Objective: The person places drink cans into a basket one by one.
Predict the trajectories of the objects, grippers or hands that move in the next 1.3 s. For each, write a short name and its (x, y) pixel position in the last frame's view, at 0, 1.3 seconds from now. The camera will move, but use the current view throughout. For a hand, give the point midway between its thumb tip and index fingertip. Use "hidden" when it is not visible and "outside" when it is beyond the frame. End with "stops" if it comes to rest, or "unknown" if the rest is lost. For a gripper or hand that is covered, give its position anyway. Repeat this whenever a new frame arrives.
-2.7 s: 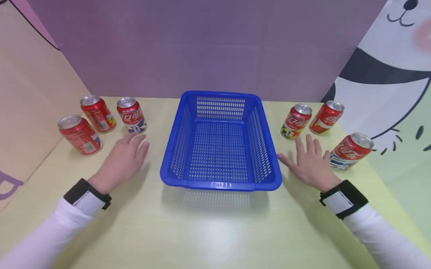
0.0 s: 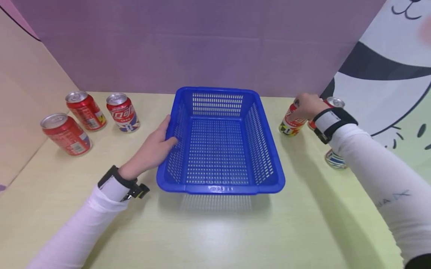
red cola can with yellow and black pattern: (293, 120) (300, 102)
right hand: (291, 112) (299, 93)

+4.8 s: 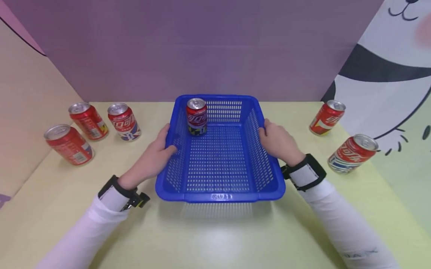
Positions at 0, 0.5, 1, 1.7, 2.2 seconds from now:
red cola can with blue and white pattern: (125, 123) (125, 123) (125, 123) (130, 123) (143, 91)
left hand: (172, 133) (161, 116) (137, 109) (131, 118) (135, 86)

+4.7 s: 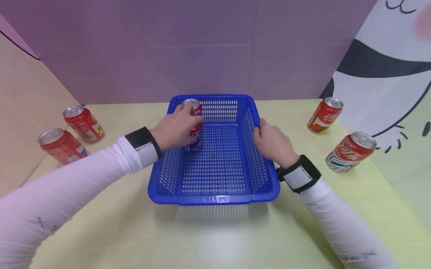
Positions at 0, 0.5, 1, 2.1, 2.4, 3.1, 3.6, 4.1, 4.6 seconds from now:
red cola can with blue and white pattern: (351, 152) (351, 152) (351, 152) (351, 152) (351, 152) (348, 154) (344, 151) (325, 130) (302, 108)
left hand: (202, 131) (180, 112) (168, 133) (172, 140) stops
right hand: (258, 129) (258, 129) (259, 130) (264, 120) (315, 104) (343, 144) (337, 144) (324, 123) (301, 101)

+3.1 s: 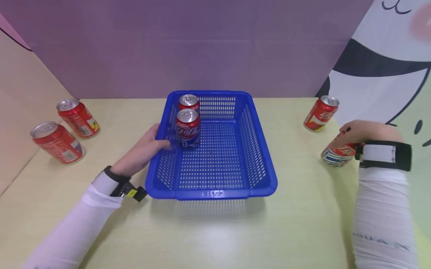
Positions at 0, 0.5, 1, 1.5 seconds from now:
red cola can with blue and white pattern: (341, 149) (337, 146) (320, 125) (297, 102)
right hand: (337, 140) (331, 141) (319, 120) (297, 98)

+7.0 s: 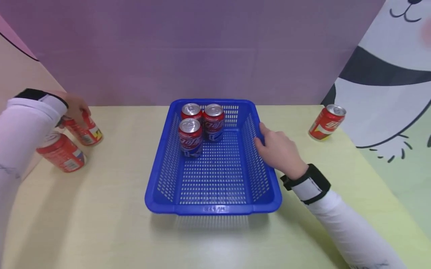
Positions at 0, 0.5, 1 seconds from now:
red cola can with yellow and black pattern: hidden (86, 111) (139, 77)

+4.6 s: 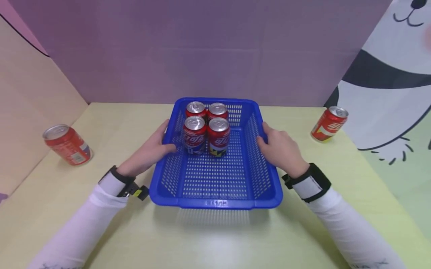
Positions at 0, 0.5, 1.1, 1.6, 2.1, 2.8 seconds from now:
red cola can with white ribbon and yellow patch: (329, 124) (329, 124) (329, 124) (324, 127) (325, 126) (322, 107)
right hand: (261, 129) (274, 120) (322, 101) (317, 115) (319, 120) (319, 104)

